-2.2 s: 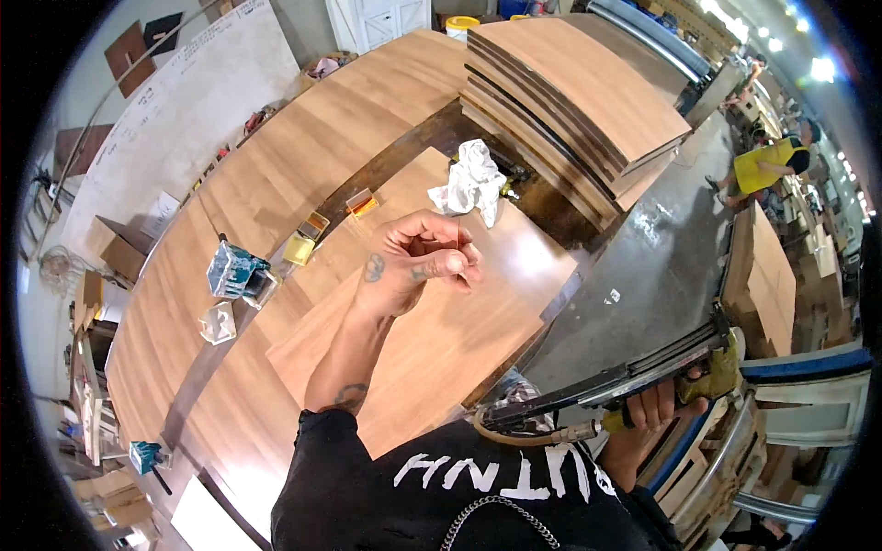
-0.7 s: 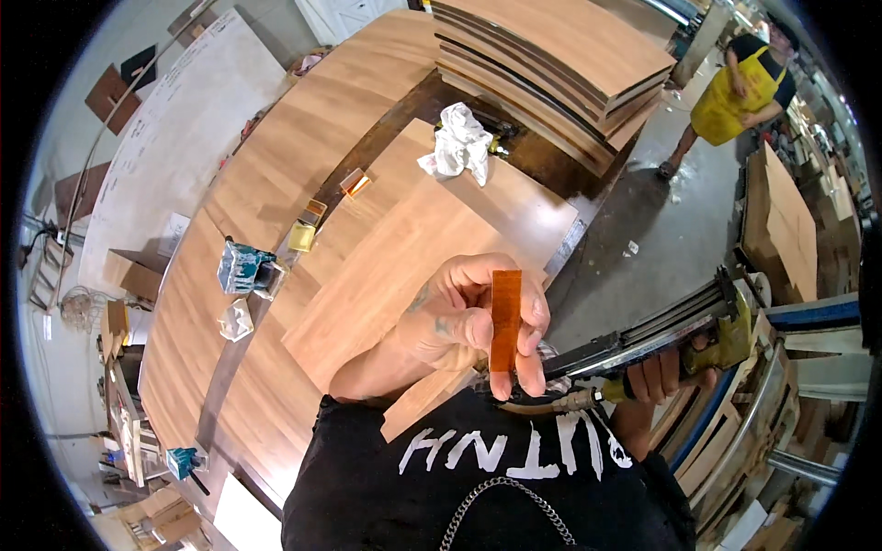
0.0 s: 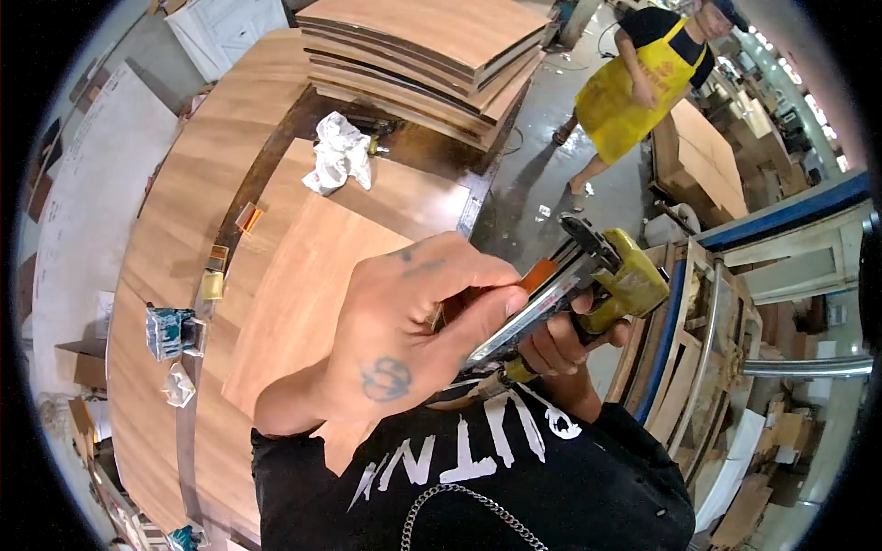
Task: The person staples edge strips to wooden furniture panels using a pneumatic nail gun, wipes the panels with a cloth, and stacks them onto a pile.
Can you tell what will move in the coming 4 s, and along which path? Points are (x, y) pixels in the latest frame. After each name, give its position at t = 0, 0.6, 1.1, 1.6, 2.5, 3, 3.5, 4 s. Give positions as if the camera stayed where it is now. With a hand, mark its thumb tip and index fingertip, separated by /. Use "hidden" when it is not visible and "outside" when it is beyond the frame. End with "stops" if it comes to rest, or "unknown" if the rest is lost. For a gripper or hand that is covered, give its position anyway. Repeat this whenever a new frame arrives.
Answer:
yellow pneumatic nail gun with hose: (576, 293) (575, 301) (552, 300) (546, 259) (570, 242) (623, 232) (594, 307) (581, 280)
copper-colored staple strip: (536, 277) (545, 268) (487, 319) (515, 208) hidden hidden hidden hidden
left hand: (508, 301)/(509, 282) (514, 288)/(512, 276) (518, 291)/(501, 285) (276, 258)/(347, 237) (374, 318)/(382, 314) (449, 279)/(438, 251) (432, 281)/(424, 263) (433, 288)/(426, 265)
right hand: (626, 340)/(584, 306) (623, 346)/(579, 321) (617, 342)/(564, 319) (607, 302)/(553, 250) (558, 255)/(562, 253) (609, 243)/(616, 238) (597, 323)/(597, 298) (589, 299)/(582, 270)

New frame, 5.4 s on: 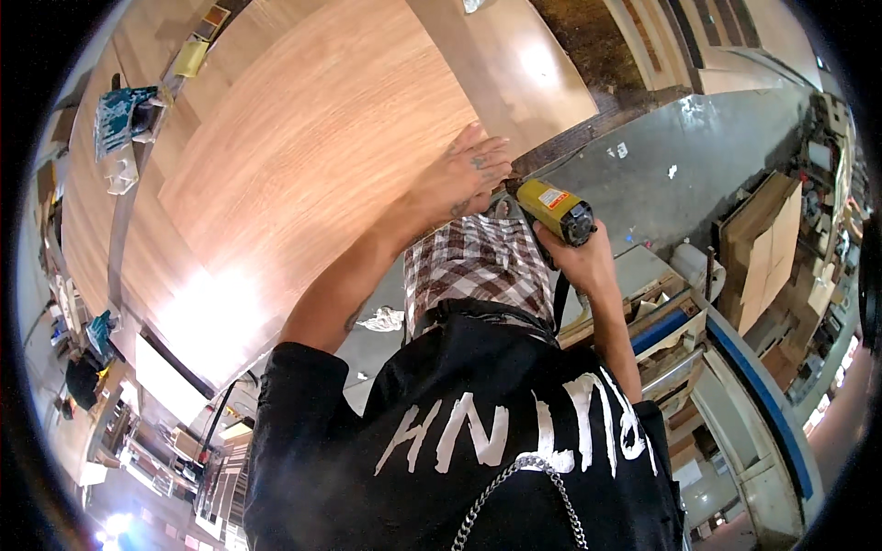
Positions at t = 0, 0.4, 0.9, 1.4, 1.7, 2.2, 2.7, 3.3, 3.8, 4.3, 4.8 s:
yellow pneumatic nail gun with hose: (551, 212) (552, 214) (641, 258) (644, 166) (649, 101) outside outside outside outside outside outside
white cloth: (474, 4) (474, 4) outside (512, 19) (547, 23) (525, 49) stops
left hand: (491, 192)/(507, 153) (494, 194)/(515, 149) outside (529, 8)/(515, 6) outside (400, 15)/(380, 1) (409, 17)/outside (414, 19)/outside (414, 15)/outside (415, 14)/outside (308, 223)/(308, 218)
right hand: (541, 231)/(548, 218) (545, 233)/(551, 219) (628, 269)/(635, 261) (640, 184)/(639, 173) (647, 124)/(642, 117) outside outside outside outside outside outside

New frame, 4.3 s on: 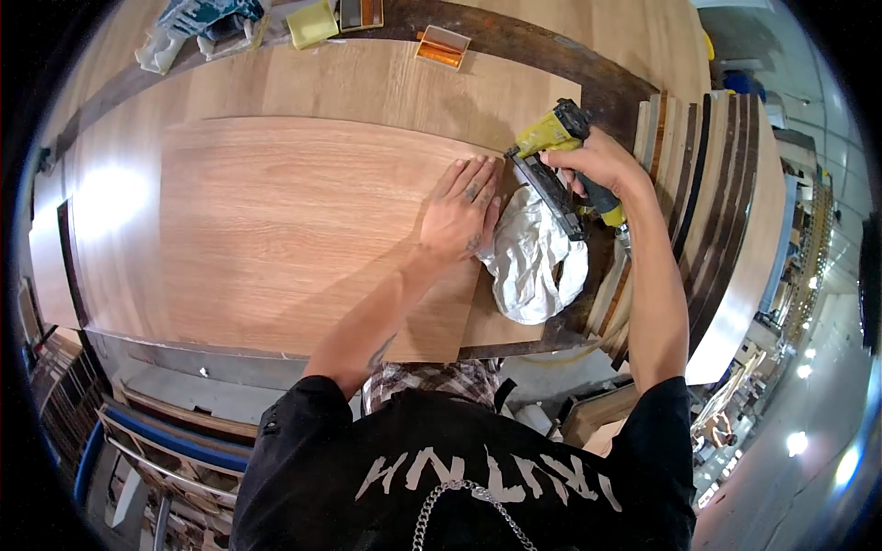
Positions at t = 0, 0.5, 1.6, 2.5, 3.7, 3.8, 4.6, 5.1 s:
yellow pneumatic nail gun with hose: (560, 157) (595, 220) (140, 127) (189, 94) (170, 335) (175, 335) (183, 330) (182, 328)
left hand: (494, 199)/(497, 174) (281, 277)/(282, 270) (248, 161)/(217, 140) (244, 166)/(221, 139) (215, 338)/(230, 349) (214, 335)/(230, 340) (217, 333)/(225, 335) (217, 334)/(223, 335)
right hand: (547, 158)/(560, 167) (593, 230)/(599, 234) (112, 165)/(135, 138) (164, 112)/(177, 103) (163, 362)/(169, 347) (171, 362)/(174, 348) (178, 355)/(184, 345) (176, 351)/(179, 342)

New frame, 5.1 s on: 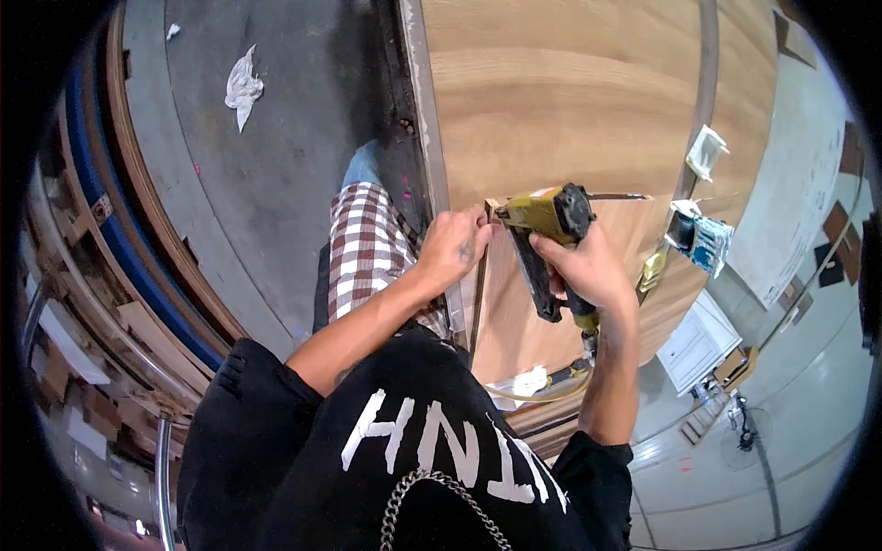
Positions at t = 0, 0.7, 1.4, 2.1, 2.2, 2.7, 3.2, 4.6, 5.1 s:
yellow pneumatic nail gun with hose: (550, 237) (545, 396) (534, 383) stops
wooden furniture panel: (554, 303) (554, 303) (561, 297) (565, 277) (564, 281) (575, 295) (581, 337) (495, 484) (537, 463)
left hand: (491, 227)/(480, 225) (384, 196)/(370, 210) (500, 124)/(485, 71) (508, 140)/(500, 106) (513, 139)/(508, 103) (531, 280)/(528, 291) (531, 297)/(532, 290) (521, 464)/(512, 459) (521, 432)/(503, 427)
right hand: (536, 240)/(543, 241) (539, 396)/(532, 395) (485, 360)/(488, 359) (498, 364)/(484, 358) (501, 370)/(488, 359) (502, 397)/(493, 389) (488, 413)/(476, 403) (421, 492)/(428, 483) (470, 478)/(473, 470)

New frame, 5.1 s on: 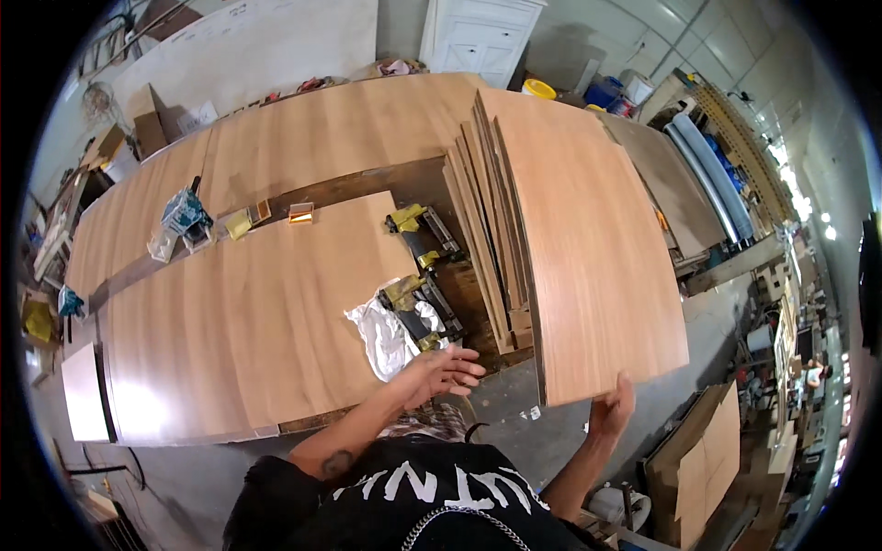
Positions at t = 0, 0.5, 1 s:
wooden furniture panel: (593, 241) (584, 208) (579, 198)
left hand: (448, 342)/(474, 356) (354, 361)/(386, 365) (361, 361)/(391, 362)
right hand: (627, 377)/(622, 364) (627, 322)/(615, 328) (618, 301)/(611, 308)

